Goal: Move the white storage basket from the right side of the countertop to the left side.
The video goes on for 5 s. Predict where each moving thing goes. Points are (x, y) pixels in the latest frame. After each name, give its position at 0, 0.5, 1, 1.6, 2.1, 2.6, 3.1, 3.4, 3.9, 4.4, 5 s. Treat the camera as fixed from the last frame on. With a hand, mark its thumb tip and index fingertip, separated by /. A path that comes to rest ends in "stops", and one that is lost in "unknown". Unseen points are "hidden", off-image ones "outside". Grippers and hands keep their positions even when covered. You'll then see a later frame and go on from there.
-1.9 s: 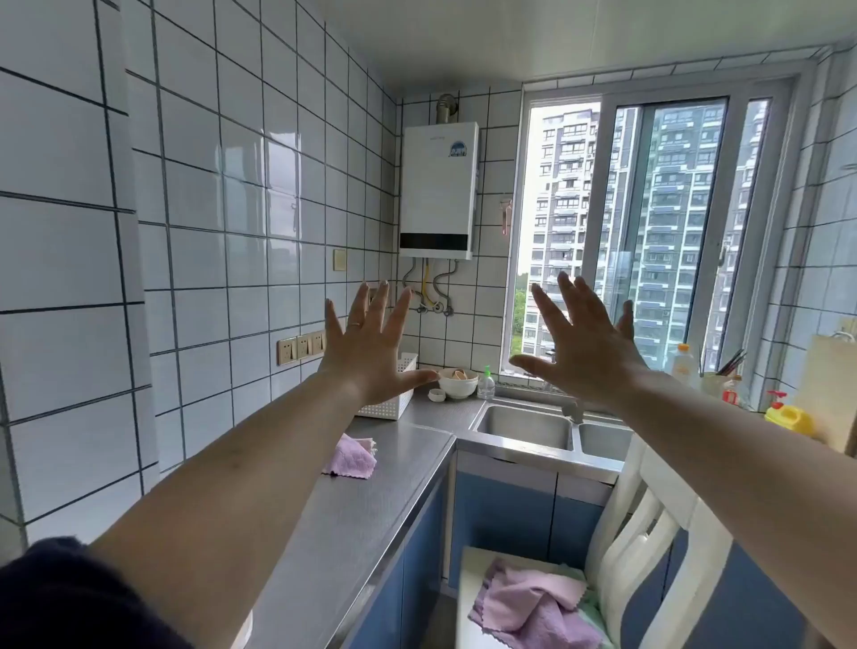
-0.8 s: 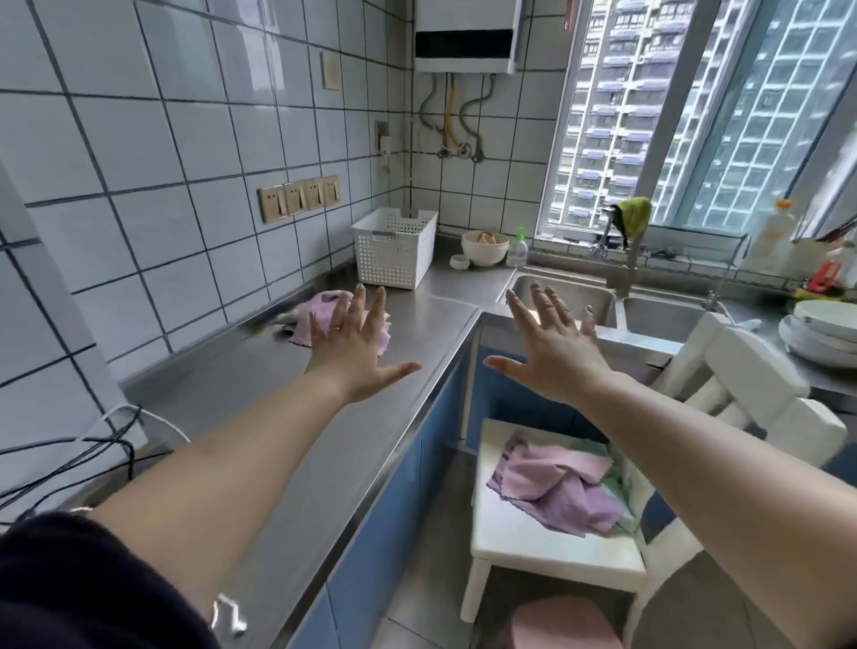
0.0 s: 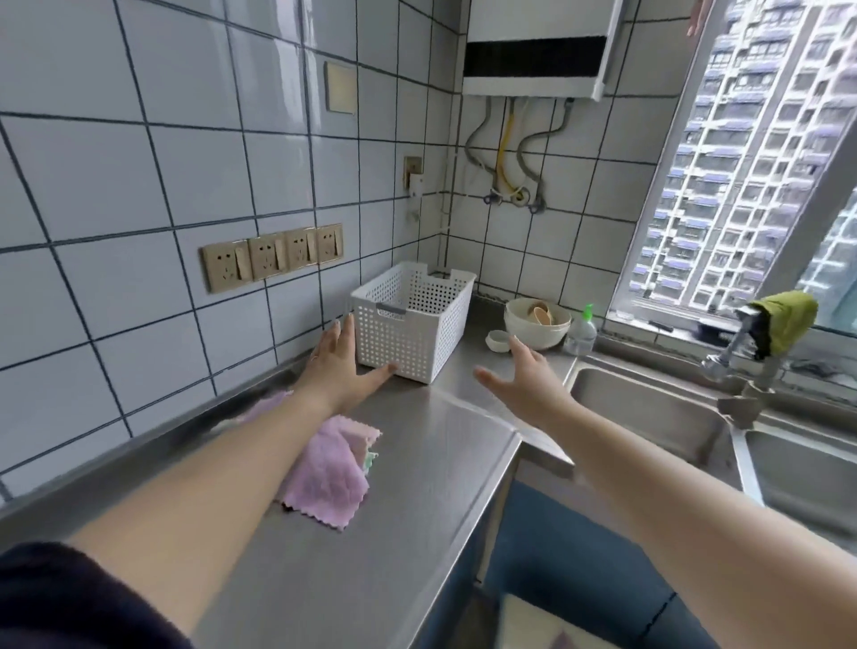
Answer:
white perforated storage basket: (414, 321) (414, 321) (412, 320) (413, 319) (385, 345) (204, 512) outside outside outside outside outside
left hand: (395, 363)/(345, 309) (381, 289)/(348, 275) (364, 292)/(360, 298) (362, 306)/(360, 308) (292, 357)/(302, 333) outside/(15, 610) outside outside outside outside outside
right hand: (470, 367)/(508, 329) (439, 301)/(461, 291) (435, 316)/(440, 311) (452, 332)/(446, 309) (456, 374)/(439, 336) (349, 519)/(319, 470) (210, 578)/(200, 529) (185, 543)/(178, 522) (154, 514)/(159, 490) (138, 507)/(144, 482) (197, 569)/(233, 506)

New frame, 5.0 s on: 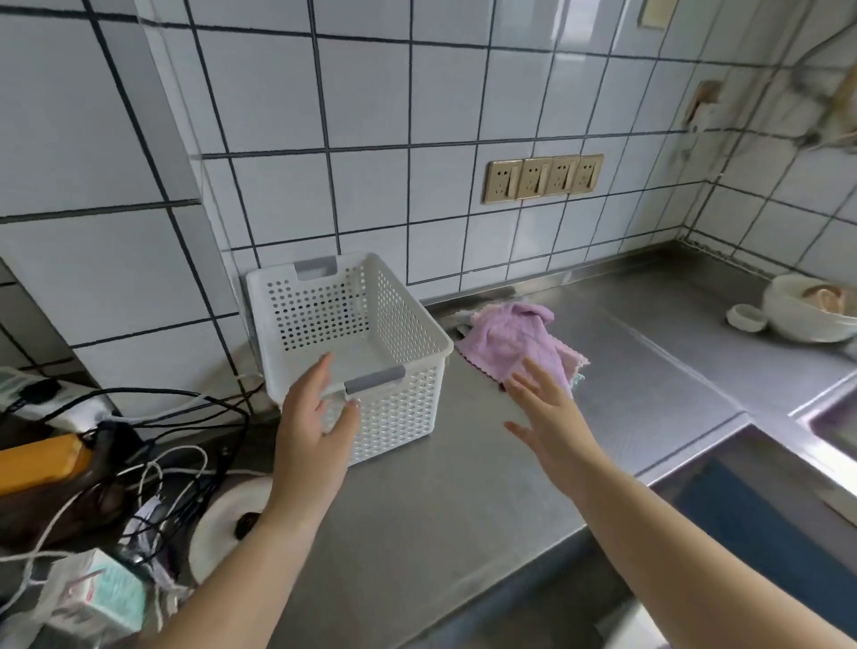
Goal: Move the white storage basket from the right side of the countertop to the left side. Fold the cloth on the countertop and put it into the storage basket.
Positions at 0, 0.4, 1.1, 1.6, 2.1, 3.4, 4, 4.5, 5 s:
left hand: (354, 398)/(335, 346) (577, 531)/(568, 466) unknown
right hand: (505, 380)/(520, 355) (745, 599)/(770, 553) unknown

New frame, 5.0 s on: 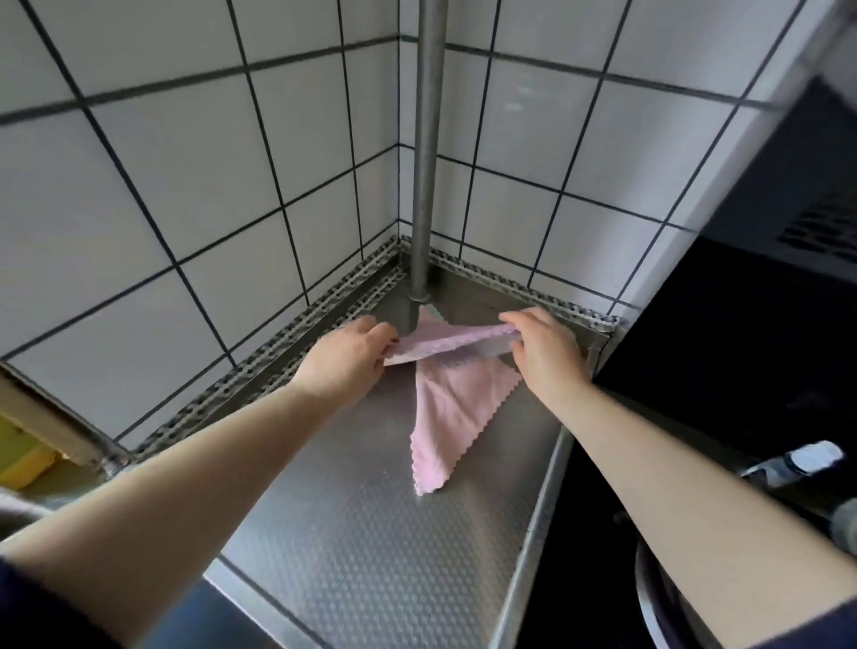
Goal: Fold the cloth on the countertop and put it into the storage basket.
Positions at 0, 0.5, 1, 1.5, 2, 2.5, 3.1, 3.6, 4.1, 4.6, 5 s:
purple and grey cloth: (449, 344) (385, 310) (308, 438) (264, 587) (288, 584) (301, 570) (291, 565) (303, 569) (291, 564) (294, 569) (297, 569)
left hand: (378, 353)/(391, 332) (295, 230)/(300, 232) (159, 378)/(183, 367) (146, 574)/(144, 566) (208, 493)/(185, 515) (240, 468)/(231, 485) (267, 552)/(301, 521) (270, 551)/(278, 501) (257, 634)/(272, 633) (234, 550)/(248, 549) (212, 612)/(270, 567)
right hand: (518, 338)/(503, 313) (512, 267)/(513, 262) (426, 436)/(433, 430) (375, 616)/(379, 605) (408, 579)/(412, 578) (421, 549)/(436, 551) (298, 569)/(311, 530) (340, 588)/(384, 547) (318, 560)/(301, 552) (351, 593)/(343, 558) outside/(316, 621)

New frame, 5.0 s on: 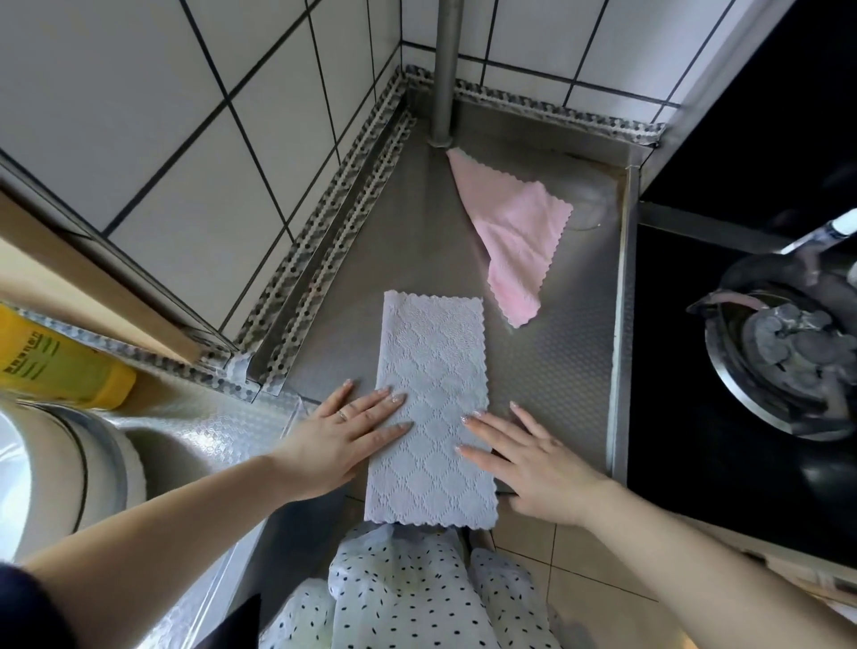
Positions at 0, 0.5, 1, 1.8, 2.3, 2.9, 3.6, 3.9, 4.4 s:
purple and grey cloth: (431, 408) (433, 355) (432, 339) (429, 328) (404, 336) (344, 338) (349, 332) stops
pink and green cloth: (513, 234) (513, 234) (513, 234) (513, 234) (513, 234) (513, 234) (533, 192) (570, 168) (726, 176)
left hand: (360, 460)/(407, 413) (382, 369)/(373, 389) (383, 327)/(380, 344) (427, 349)/(411, 308) (371, 360)/(363, 342) (337, 367)/(335, 352) (478, 306)/(488, 286) (536, 270)/(537, 250) (634, 115)/(612, 111)
right hand: (512, 492)/(460, 442) (482, 371)/(498, 400) (483, 326)/(487, 347) (440, 360)/(446, 315) (434, 377)/(436, 344) (380, 376)/(377, 338) (527, 313)/(522, 309) (570, 253)/(564, 247) (745, 71)/(748, 62)

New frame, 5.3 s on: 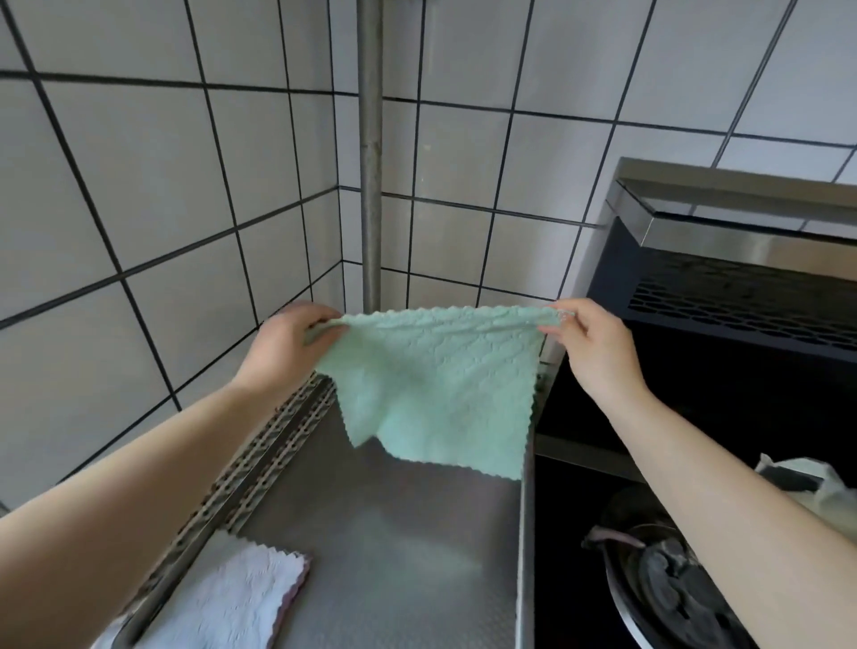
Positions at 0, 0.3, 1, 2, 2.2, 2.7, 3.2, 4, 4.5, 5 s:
pink and green cloth: (442, 385) (428, 435) outside (418, 617) (412, 614) (409, 622) (396, 625) outside outside (398, 622)
left hand: (341, 325)/(341, 318) (344, 436)/(342, 429) outside (361, 589)/(366, 554) outside/(396, 608) outside/(354, 589) outside outside outside (354, 618)/(348, 605)
right hand: (561, 315)/(541, 313) (560, 446)/(541, 441) outside (483, 577)/(480, 548) outside/(398, 621) outside/(457, 589) (437, 588)/(404, 580) outside outside (442, 619)/outside

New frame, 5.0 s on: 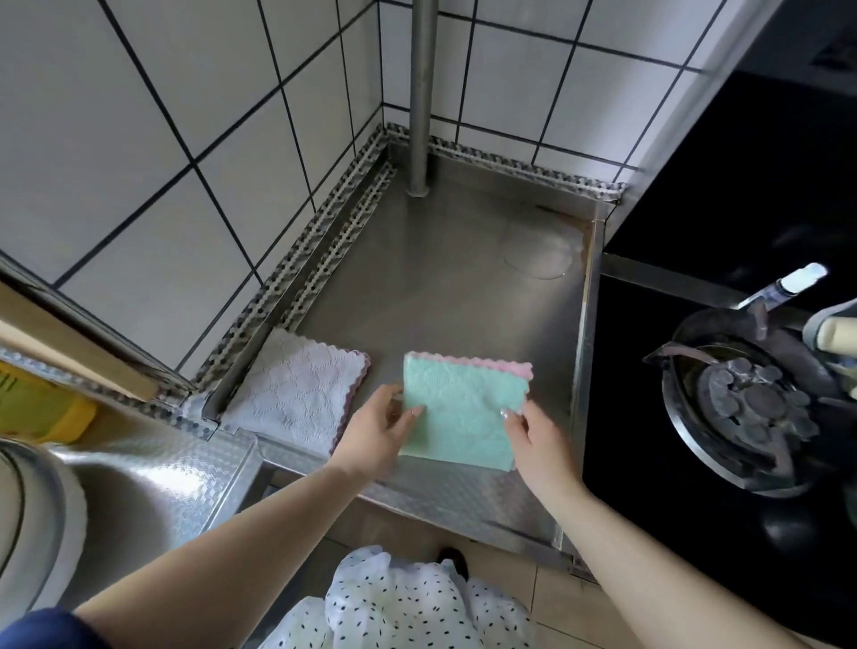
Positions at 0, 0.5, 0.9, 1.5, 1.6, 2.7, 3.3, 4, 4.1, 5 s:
pink and green cloth: (463, 411) (459, 408) (458, 395) (462, 409) (458, 410) (301, 382) (308, 370) (303, 382) (300, 383) (429, 509)
left hand: (421, 405)/(413, 395) (420, 393)/(403, 381) (445, 424)/(440, 396) (437, 408)/(407, 364) (429, 408)/(403, 371) (245, 370)/(256, 336) (302, 404)/(294, 375) (288, 414)/(281, 372) (287, 411)/(277, 367) (396, 488)/(414, 488)
right hand: (504, 411)/(510, 434) (506, 395)/(503, 395) (457, 427)/(456, 389) (492, 409)/(513, 372) (500, 419)/(509, 388) (343, 394)/(333, 381) (302, 416)/(309, 366) (336, 399)/(330, 409) (330, 395)/(332, 412) (460, 535)/(461, 511)

